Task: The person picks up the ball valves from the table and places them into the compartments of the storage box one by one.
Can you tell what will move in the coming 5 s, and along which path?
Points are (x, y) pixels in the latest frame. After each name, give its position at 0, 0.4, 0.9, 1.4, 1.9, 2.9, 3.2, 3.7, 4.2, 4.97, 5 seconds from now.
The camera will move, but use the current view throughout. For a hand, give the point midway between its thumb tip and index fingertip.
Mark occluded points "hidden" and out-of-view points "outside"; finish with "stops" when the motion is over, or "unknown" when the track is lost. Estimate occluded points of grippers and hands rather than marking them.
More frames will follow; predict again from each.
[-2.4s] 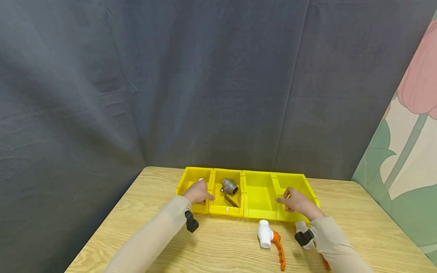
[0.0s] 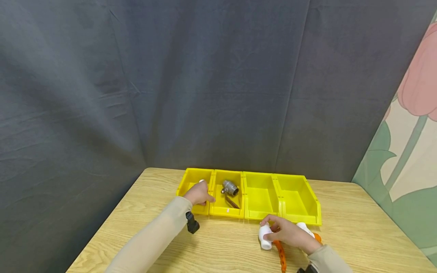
smaller white ball valve with orange handle: (268, 239) (268, 239) (267, 239) (267, 239) (267, 239) (265, 229) (266, 216) (264, 194) (259, 185) (258, 180) (258, 180)
right hand: (266, 232) (265, 232) (264, 233) (264, 234) (263, 233) (263, 222) (264, 210) (263, 188) (258, 179) (258, 174) (258, 174)

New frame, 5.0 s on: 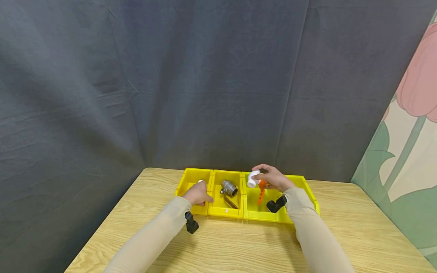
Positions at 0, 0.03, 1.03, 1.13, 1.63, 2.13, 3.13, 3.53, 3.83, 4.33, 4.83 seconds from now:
smaller white ball valve with orange handle: (257, 180) (257, 180) (256, 185) (256, 185) (255, 188) (255, 190) (254, 194) stops
right hand: (257, 174) (257, 174) (257, 179) (256, 179) (256, 182) (255, 184) (254, 188) stops

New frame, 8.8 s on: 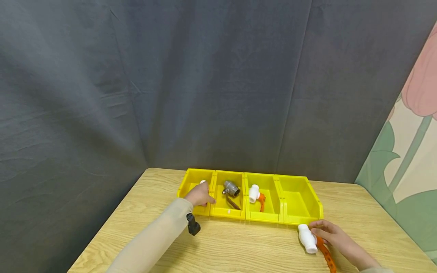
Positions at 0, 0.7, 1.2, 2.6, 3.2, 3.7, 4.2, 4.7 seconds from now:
larger white ball valve with orange handle: (311, 240) (311, 240) (311, 240) (310, 241) (311, 241) (308, 238) (310, 225) (306, 208)
right hand: (316, 228) (314, 231) (310, 233) (306, 235) (308, 235) (305, 230) (307, 218) (303, 202)

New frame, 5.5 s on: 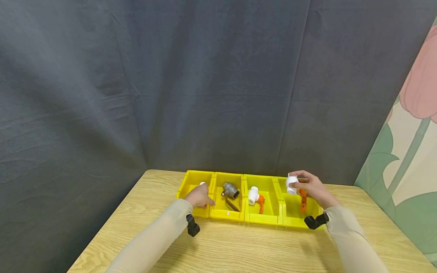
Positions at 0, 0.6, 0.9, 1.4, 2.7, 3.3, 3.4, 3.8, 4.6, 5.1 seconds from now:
larger white ball valve with orange handle: (296, 187) (292, 188) (292, 189) (291, 191) (290, 196) stops
right hand: (294, 180) (291, 181) (290, 183) (289, 185) (289, 190) stops

